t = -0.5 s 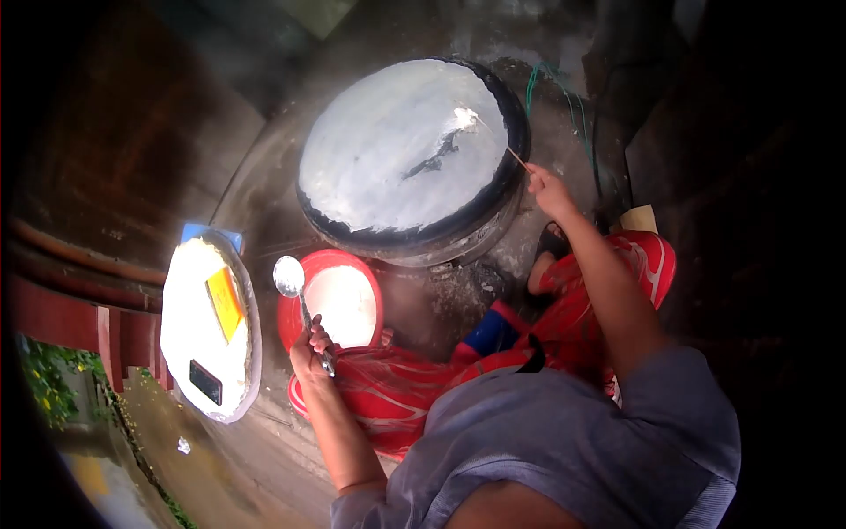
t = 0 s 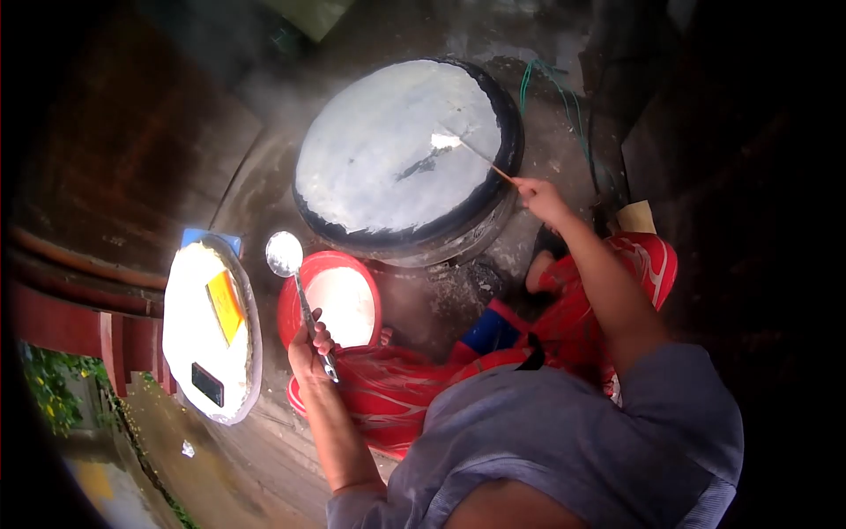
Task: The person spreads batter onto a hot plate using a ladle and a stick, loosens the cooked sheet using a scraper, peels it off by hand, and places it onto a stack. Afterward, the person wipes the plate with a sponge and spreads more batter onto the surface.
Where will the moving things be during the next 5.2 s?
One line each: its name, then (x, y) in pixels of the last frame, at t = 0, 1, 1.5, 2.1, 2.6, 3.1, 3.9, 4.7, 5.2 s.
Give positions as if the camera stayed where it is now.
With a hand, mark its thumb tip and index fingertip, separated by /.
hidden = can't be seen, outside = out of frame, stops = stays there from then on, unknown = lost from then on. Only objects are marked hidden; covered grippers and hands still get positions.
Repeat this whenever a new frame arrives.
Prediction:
metal ladle: (296, 278) (369, 218) (357, 213) (277, 312) (324, 326) (332, 324) (334, 317) stops
flat wooden spreading stick: (492, 165) (463, 206) (419, 193) (472, 236) (413, 216) (388, 194) (371, 173) (440, 149) (444, 149)
left hand: (301, 320)/(316, 311) (379, 272)/(392, 274) (349, 276)/(369, 254) (269, 356)/(284, 346) (321, 362)/(331, 358) (327, 348)/(337, 343) (330, 370)/(339, 364) (309, 398)/(291, 382) (312, 393)/(291, 380)
right hand: (521, 188)/(514, 179) (489, 235)/(480, 221) (457, 224)/(446, 209) (486, 257)/(481, 239) (443, 246)/(430, 216) (411, 217)/(406, 204) (387, 189)/(382, 181) (451, 154)/(446, 148) (454, 160)/(447, 156)

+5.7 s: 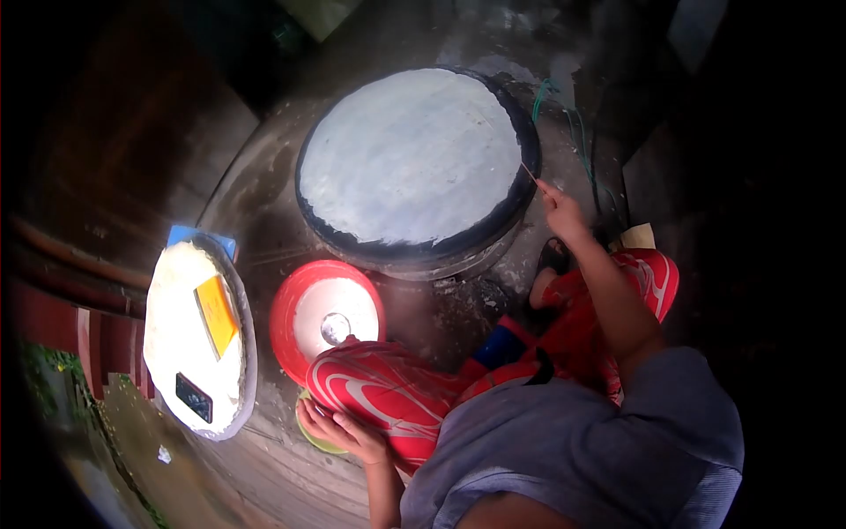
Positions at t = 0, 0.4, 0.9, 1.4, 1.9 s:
flat wooden spreading stick: (531, 175) (506, 159) (506, 163) (534, 180) (522, 186)
right hand: (544, 195)/(536, 179) (529, 187)/(520, 175) (524, 185)/(516, 174) (553, 193)/(544, 188) (537, 206)/(535, 210)

